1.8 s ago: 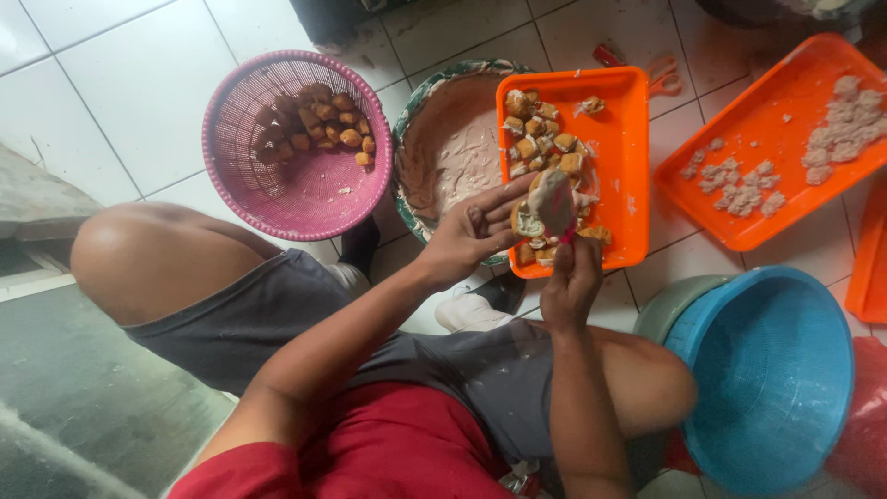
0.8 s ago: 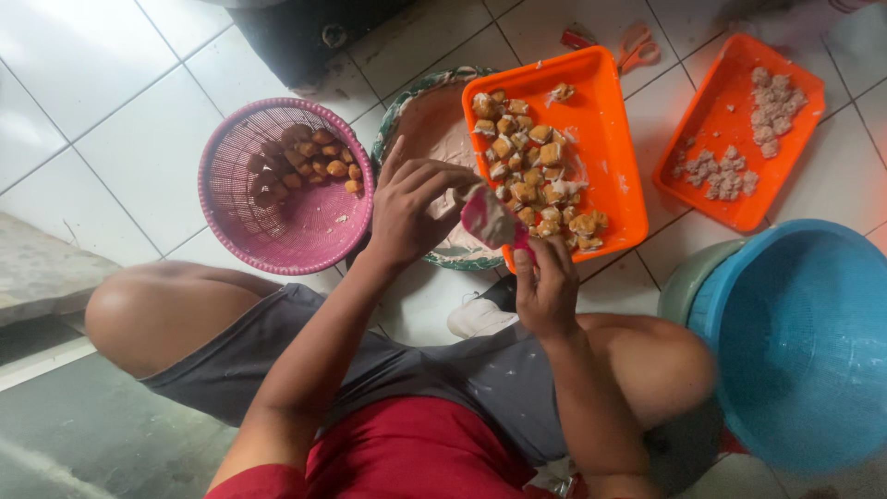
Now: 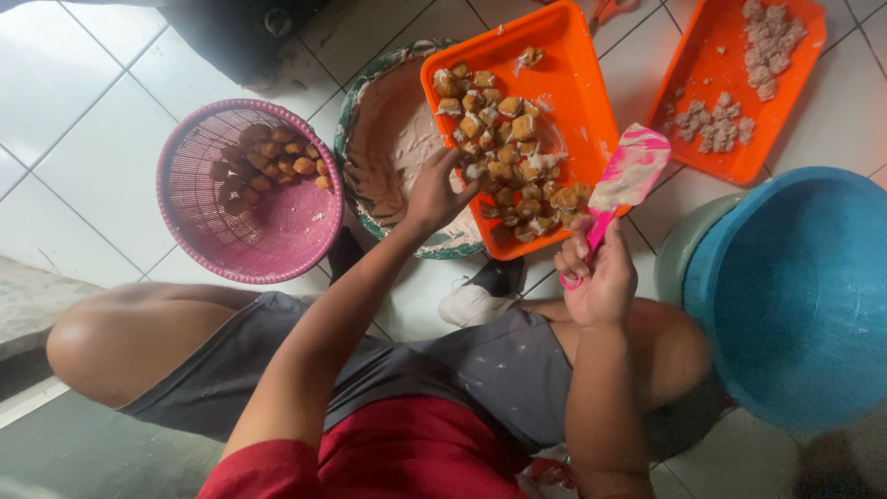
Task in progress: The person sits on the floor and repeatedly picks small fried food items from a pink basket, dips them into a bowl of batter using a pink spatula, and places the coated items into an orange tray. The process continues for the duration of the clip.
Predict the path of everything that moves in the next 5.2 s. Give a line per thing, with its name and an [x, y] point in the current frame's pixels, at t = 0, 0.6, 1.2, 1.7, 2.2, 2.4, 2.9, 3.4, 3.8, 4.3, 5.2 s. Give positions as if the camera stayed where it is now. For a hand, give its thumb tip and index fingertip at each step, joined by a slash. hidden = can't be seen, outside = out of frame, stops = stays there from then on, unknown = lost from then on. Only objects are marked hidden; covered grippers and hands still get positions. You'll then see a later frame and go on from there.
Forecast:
pink spatula: [610, 202] [591, 191] [406, 205] [402, 236] [456, 210] [479, 201] [501, 213] [496, 211] [489, 214] [502, 216] [496, 217]
fried tofu piece: [470, 172] [484, 110] hidden hidden hidden hidden hidden hidden hidden hidden hidden
fried tofu piece: hidden hidden hidden [273, 175] [292, 156] [436, 209] [454, 232] [467, 242] [427, 203] [464, 210] [416, 168]
left hand: [477, 180]/[470, 157] [483, 119]/[481, 95] [249, 203]/[229, 198] [275, 188]/[259, 171] [306, 159]/[293, 157] [440, 206]/[434, 190] [464, 224]/[463, 233] [446, 237]/[459, 235] [440, 193]/[445, 194] [453, 214]/[468, 175] [415, 176]/[415, 150]
right hand: [620, 223]/[580, 226] [600, 209]/[561, 213] [418, 223]/[416, 211] [407, 245]/[404, 251] [441, 239]/[449, 240] [450, 236]/[459, 228] [472, 238]/[478, 229] [481, 232]/[478, 237] [489, 228]/[470, 237] [505, 229]/[502, 223] [495, 229]/[497, 222]

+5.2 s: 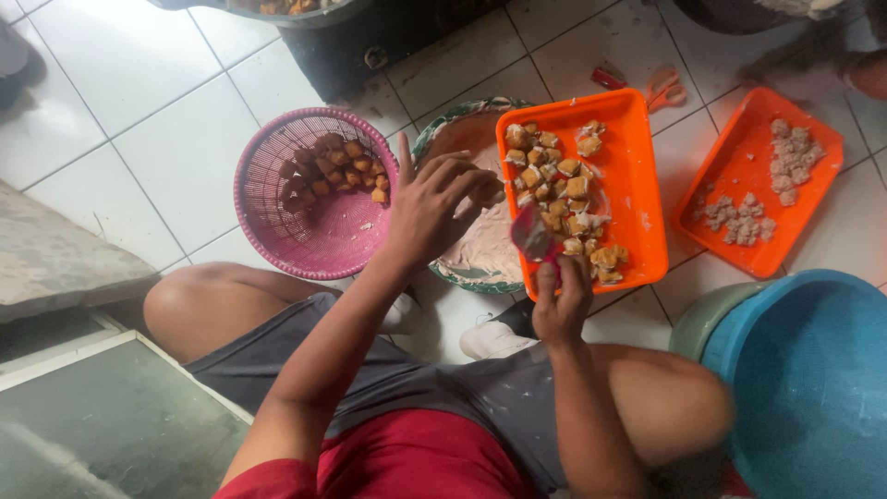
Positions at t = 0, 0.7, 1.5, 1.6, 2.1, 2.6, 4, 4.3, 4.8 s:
pink spatula: [546, 251] [532, 250] [584, 247] [540, 245] [453, 232] [469, 259] [519, 248] [515, 243] [537, 248]
fried tofu piece: [488, 193] [492, 221] hidden hidden hidden hidden hidden hidden hidden
fried tofu piece: hidden hidden hidden hidden hidden [312, 187] [476, 226] [492, 233] [500, 218]
left hand: [484, 200]/[490, 177] [498, 236]/[496, 212] [501, 153]/[493, 135] [428, 154]/[422, 144] [319, 197]/[306, 192] [323, 179]/[298, 181] [475, 225]/[475, 233] [493, 232]/[492, 224] [501, 242]/[497, 210]
right hand: [545, 262]/[546, 257] [546, 268]/[528, 275] [586, 260]/[564, 263] [540, 260]/[530, 259] [467, 246]/[463, 240] [474, 273]/[469, 275] [521, 264]/[499, 275] [526, 263]/[503, 263] [540, 262]/[543, 256]

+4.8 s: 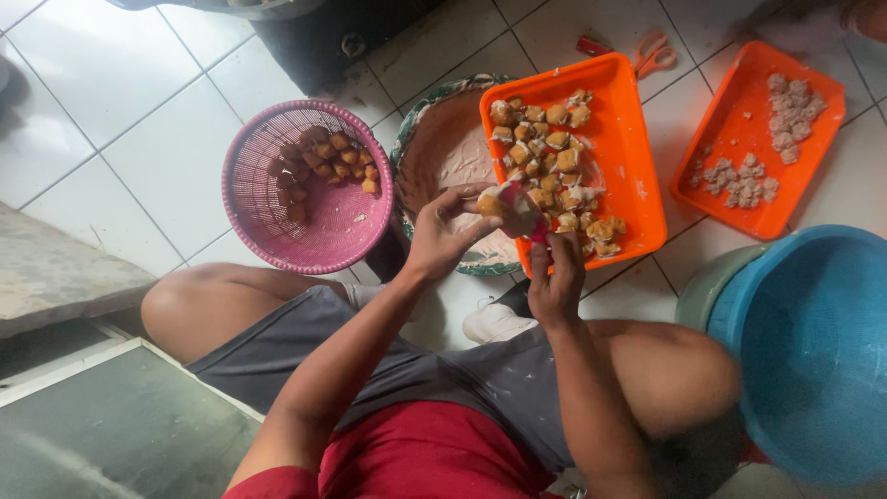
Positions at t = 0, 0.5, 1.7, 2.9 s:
pink spatula: [534, 230] [520, 235] [492, 239] [370, 186]
fried tofu piece: [493, 202] [465, 188] hidden hidden
left hand: [496, 227]/[490, 194] [466, 199]/[467, 175] [330, 166]/[315, 155] [249, 167]/[230, 152]
right hand: [537, 245]/[540, 238] [531, 251]/[534, 243] [490, 258]/[486, 252] [379, 198]/[374, 194]

